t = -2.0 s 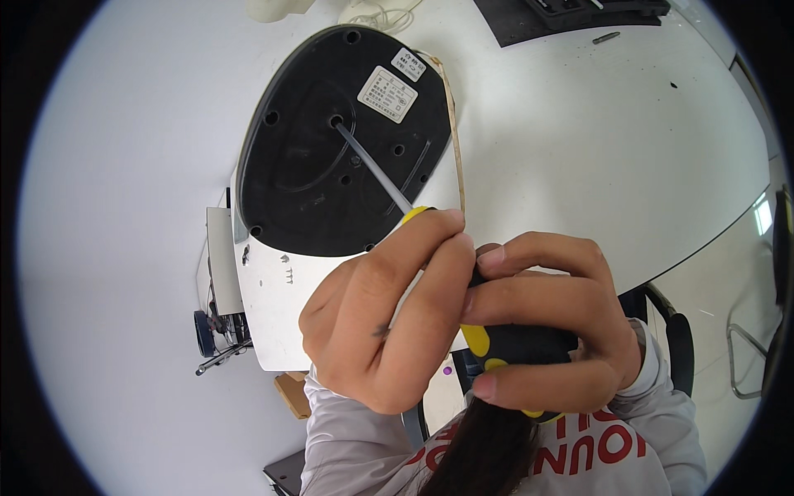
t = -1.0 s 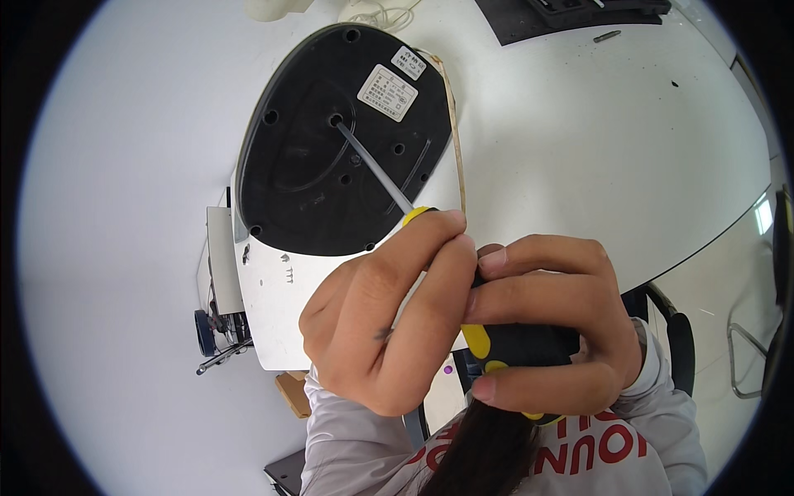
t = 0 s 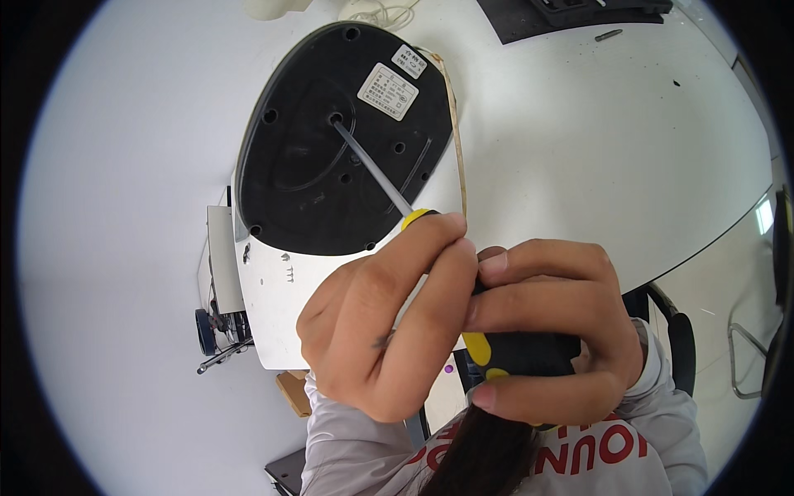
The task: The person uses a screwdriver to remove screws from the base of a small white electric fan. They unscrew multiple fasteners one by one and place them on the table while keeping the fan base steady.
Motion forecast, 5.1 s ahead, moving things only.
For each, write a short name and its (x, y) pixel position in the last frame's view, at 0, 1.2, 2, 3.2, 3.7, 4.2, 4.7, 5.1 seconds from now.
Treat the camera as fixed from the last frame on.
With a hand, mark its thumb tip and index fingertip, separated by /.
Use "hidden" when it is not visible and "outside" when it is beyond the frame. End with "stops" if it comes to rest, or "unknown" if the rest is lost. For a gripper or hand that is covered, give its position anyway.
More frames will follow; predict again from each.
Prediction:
black and yellow screwdriver: (417, 218) (401, 205) (414, 212) (408, 189) (435, 216) (447, 219) (448, 225) (469, 245)
left hand: (466, 274)/(455, 236) (453, 276)/(442, 228) (466, 265)/(463, 217) (453, 245)/(435, 216) (325, 148)/(293, 91) (330, 137)/(309, 88) (331, 136)/(311, 90) (322, 136)/(311, 94)
right hand: (471, 381)/(480, 392) (458, 376)/(479, 416) (466, 387)/(467, 448) (475, 348)/(520, 325) (471, 336)/(498, 319) (477, 326)/(503, 328) (478, 331)/(501, 333) (495, 363)/(525, 366)

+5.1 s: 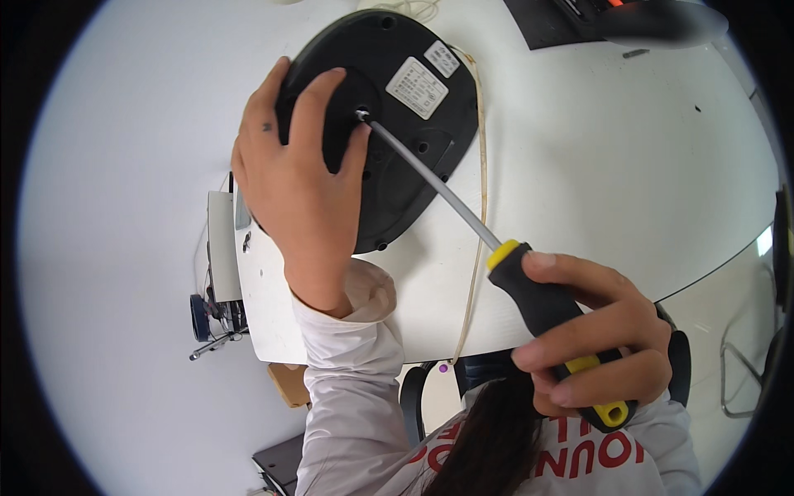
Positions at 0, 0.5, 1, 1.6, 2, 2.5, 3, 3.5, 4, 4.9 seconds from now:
black and yellow screwdriver: (504, 257) (627, 261) (635, 166) (603, 148) (608, 149) (603, 151) (600, 153) stops
small silver screw: (362, 115) (309, 237) (288, 302) (292, 286) (294, 277) (295, 273) (296, 271) stops
left hand: (344, 125)/(339, 78) (343, 135)/(333, 122) (294, 304)/(287, 304) (294, 287)/(292, 285) (294, 282)/(292, 280) (297, 274)/(294, 276) (298, 280)/(295, 282) (289, 283)/(288, 282) (297, 270)/(294, 269) (298, 271)/(295, 269)
right hand: (517, 377)/(556, 384) (636, 387)/(684, 385) (706, 236)/(707, 187) (677, 188)/(678, 172) (681, 188)/(679, 170) (675, 187)/(678, 173) (675, 189)/(679, 175) (676, 193)/(675, 177) (678, 188)/(680, 172) (678, 191)/(679, 178)

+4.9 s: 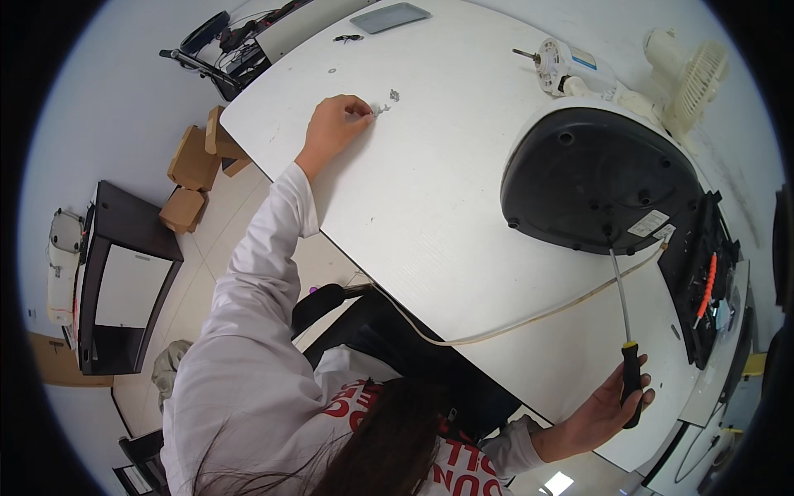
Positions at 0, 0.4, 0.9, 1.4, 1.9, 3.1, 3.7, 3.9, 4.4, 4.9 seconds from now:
black and yellow screwdriver: (629, 346) (629, 347) (628, 345) (629, 346) (628, 345) (624, 346) (622, 346) (625, 351) (617, 339) (580, 378)
white fan with black-bottomed base: (598, 181) (598, 181) (598, 181) (598, 181) (598, 181) (598, 181) (598, 181) (598, 181) (602, 170) (578, 161)
left hand: (368, 118)/(365, 112) (364, 118)/(360, 113) (369, 119)/(365, 114) (372, 117)/(367, 112) (373, 114)/(368, 112) (369, 114)/(363, 111) (354, 110)/(353, 94) (383, 113)/(388, 95) (538, 181)/(529, 145) (491, 162)/(490, 128)
right hand: (636, 399)/(644, 396) (636, 399)/(645, 395) (636, 397)/(645, 393) (635, 398)/(643, 395) (635, 398)/(642, 395) (631, 399)/(641, 395) (631, 398)/(634, 396) (630, 406)/(634, 402) (616, 399)/(626, 395) (567, 441)/(581, 444)

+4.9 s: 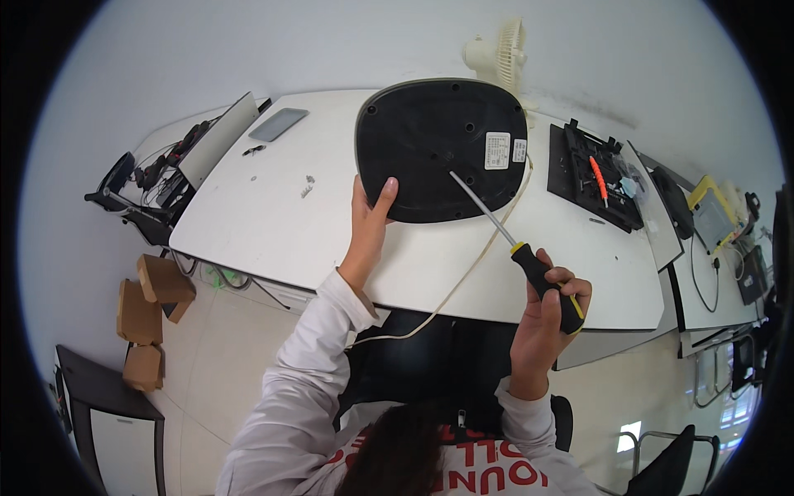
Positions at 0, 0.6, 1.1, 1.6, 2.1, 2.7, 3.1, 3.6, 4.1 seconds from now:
black and yellow screwdriver: (519, 249) (486, 311) (477, 317) (452, 322) (454, 317) (462, 308) (440, 311) (460, 302) (446, 329)
white fan with black-bottomed base: (440, 150) (451, 190) (456, 191) (446, 183) (445, 185) (444, 184) (442, 181) (443, 184) (451, 192)
left hand: (393, 177)/(384, 165) (393, 220)/(395, 198) (400, 217)/(404, 198) (392, 215)/(397, 196) (390, 216)/(398, 202) (388, 215)/(396, 199) (386, 213)/(396, 199) (386, 215)/(395, 198) (392, 220)/(400, 202)
right hand: (550, 290)/(563, 288) (488, 351)/(512, 353) (479, 350)/(528, 358) (461, 356)/(494, 361) (467, 352)/(479, 361) (478, 348)/(504, 349) (459, 360)/(441, 361) (495, 347)/(480, 348) (483, 372)/(478, 384)

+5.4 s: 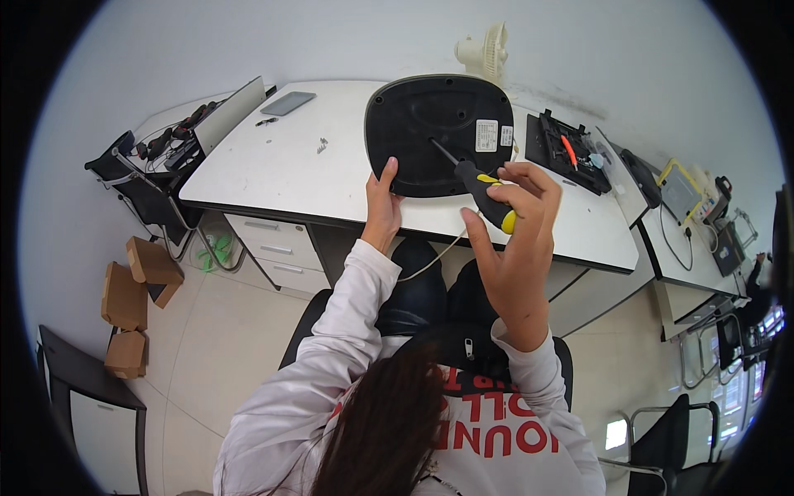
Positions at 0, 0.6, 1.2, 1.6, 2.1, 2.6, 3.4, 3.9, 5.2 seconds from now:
black and yellow screwdriver: (460, 167) (459, 163) (473, 166) (473, 166) (472, 170) (474, 168) (476, 169) (478, 171) (482, 172)
right hand: (471, 207)/(496, 183) (474, 199)/(492, 170) (485, 205)/(515, 173) (494, 207)/(524, 166) (481, 210)/(519, 179) (495, 204)/(523, 174) (494, 211)/(523, 181) (497, 213)/(527, 177) (502, 213)/(540, 192)

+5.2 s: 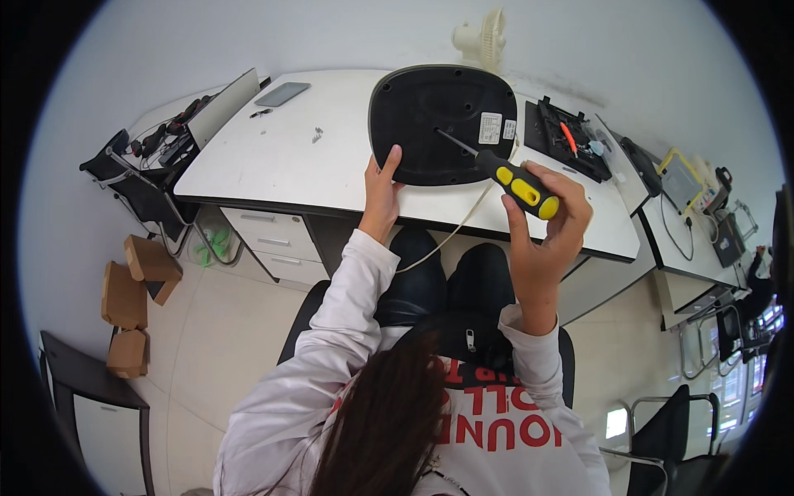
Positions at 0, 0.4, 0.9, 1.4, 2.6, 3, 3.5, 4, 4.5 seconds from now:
black and yellow screwdriver: (481, 157) (485, 155) (489, 156) (483, 158) (497, 163) (496, 166) (498, 178) (495, 184) (481, 189)
white fan with black-bottomed base: (442, 125) (443, 124) (444, 125) (444, 125) (449, 129) (453, 135) (455, 136) stops
left hand: (397, 145)/(398, 138) (398, 146)/(398, 137) (398, 145)/(398, 138) (399, 145)/(399, 138) (404, 146)/(404, 142) (409, 149)/(404, 152) (409, 150)/(399, 151) (415, 179)/(396, 168) (473, 197)/(501, 207)
right hand: (503, 199)/(542, 177) (511, 195)/(541, 164) (504, 199)/(541, 164) (494, 202)/(527, 173) (514, 203)/(545, 176) (522, 208)/(538, 183) (508, 219)/(527, 196) (501, 226)/(525, 206) (487, 241)/(508, 208)

